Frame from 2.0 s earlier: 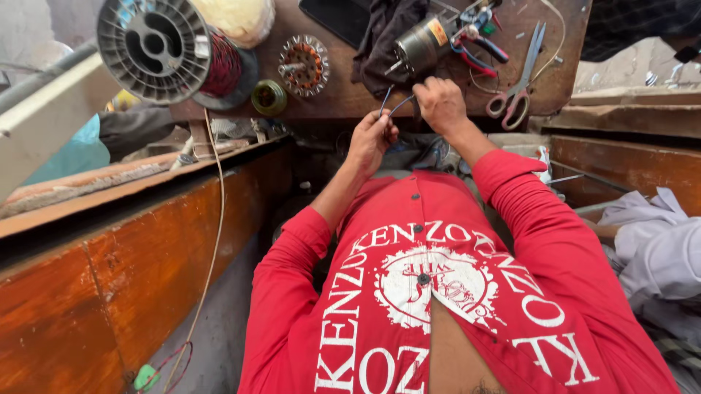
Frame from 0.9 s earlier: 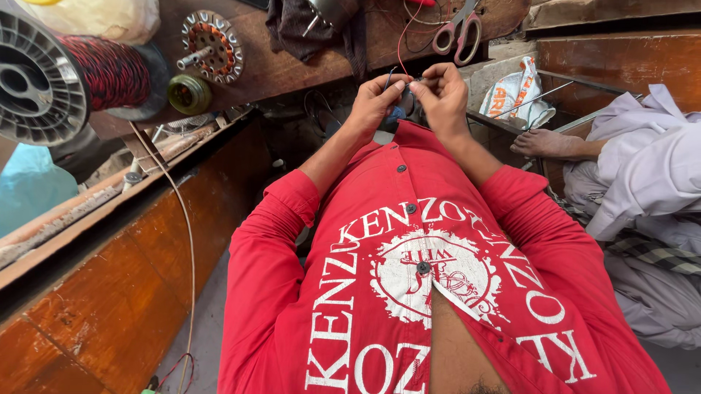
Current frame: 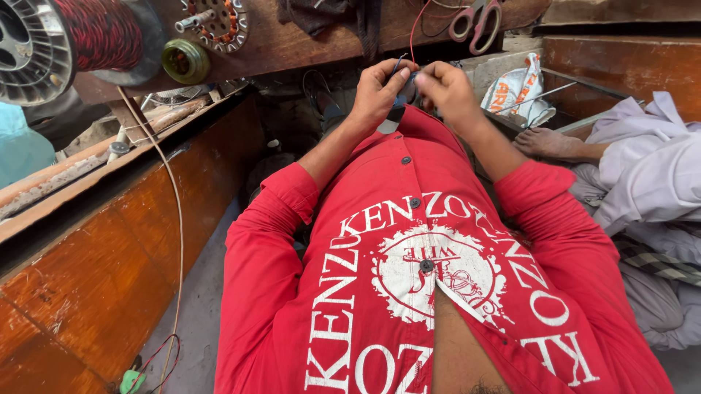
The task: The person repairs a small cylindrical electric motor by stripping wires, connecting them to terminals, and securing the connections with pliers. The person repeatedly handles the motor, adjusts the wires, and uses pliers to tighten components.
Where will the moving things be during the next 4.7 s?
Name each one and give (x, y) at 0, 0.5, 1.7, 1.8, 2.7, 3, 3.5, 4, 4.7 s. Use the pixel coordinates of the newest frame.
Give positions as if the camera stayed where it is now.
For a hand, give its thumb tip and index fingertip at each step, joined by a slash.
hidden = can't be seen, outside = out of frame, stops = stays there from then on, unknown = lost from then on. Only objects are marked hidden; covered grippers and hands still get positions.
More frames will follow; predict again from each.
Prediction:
small cylindrical electric motor: hidden hidden hidden hidden outside outside outside (317, 15) (320, 18)
blue two-lead wire: (403, 63) (401, 65) (373, 60) (376, 56) (430, 54) (448, 60) (429, 47) (432, 49) (508, 44)
left hand: (407, 71)/(417, 69) (403, 71)/(413, 69) (360, 49)/(378, 40) (358, 47)/(376, 34) (366, 7)/outside (354, 19)/outside (315, 16)/outside (327, 32)/outside (330, 35)/outside
right hand: (422, 77)/(422, 79) (418, 83)/(430, 72) (388, 86)/(390, 67) (378, 97)/(382, 73) (428, 79)/(422, 75) (441, 83)/(437, 77) (424, 73)/(419, 66) (424, 75)/(419, 68) (491, 66)/(486, 57)

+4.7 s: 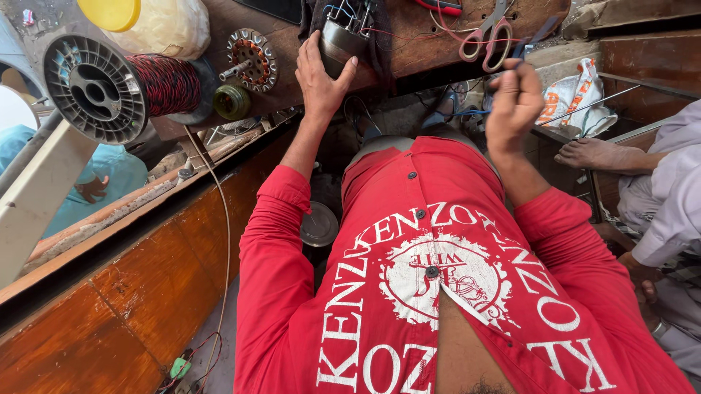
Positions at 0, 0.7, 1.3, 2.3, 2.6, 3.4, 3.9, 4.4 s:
small cylindrical electric motor: (343, 44) (327, 38) (329, 46) (334, 38) stops
blue two-lead wire: (526, 46) (537, 79) (467, 51) (459, 44) (478, 53) (467, 50) (434, 37) outside
left hand: (355, 58)/(314, 27) (346, 51)/(299, 21) (351, 61)/(294, 30) unknown
right hand: (510, 70)/(505, 62) (521, 102)/(520, 85) (460, 74)/(456, 64) (455, 72)/(449, 64) (471, 77)/(466, 69) (462, 75)/(456, 66) (443, 62)/(436, 52) (442, 17)/outside

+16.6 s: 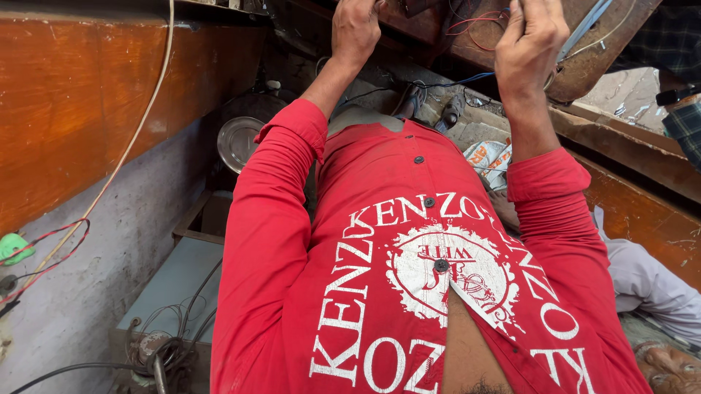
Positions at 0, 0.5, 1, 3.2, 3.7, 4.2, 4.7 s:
blue two-lead wire: (473, 78) (475, 79) (479, 83) hidden hidden (454, 58) (493, 76)
right hand: (519, 4)/outside (519, 9)/(514, 14) (522, 20)/(518, 20) unknown

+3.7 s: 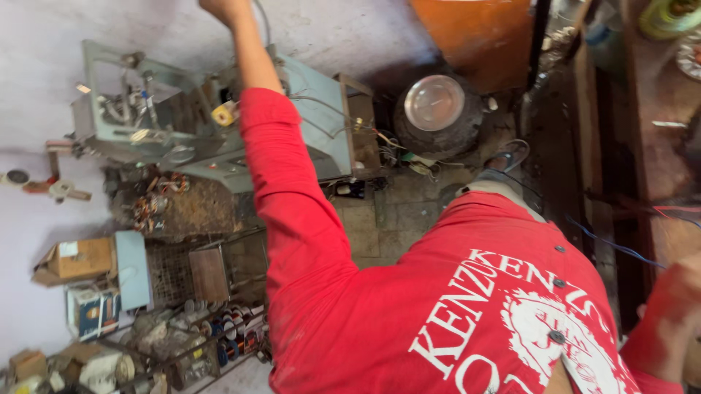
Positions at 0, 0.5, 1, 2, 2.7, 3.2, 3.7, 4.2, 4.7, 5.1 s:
small cylindrical electric motor: hidden hidden hidden outside outside (637, 52) outside outside outside outside
blue two-lead wire: hidden (699, 237) (698, 289) hidden hidden hidden hidden hidden hidden hidden

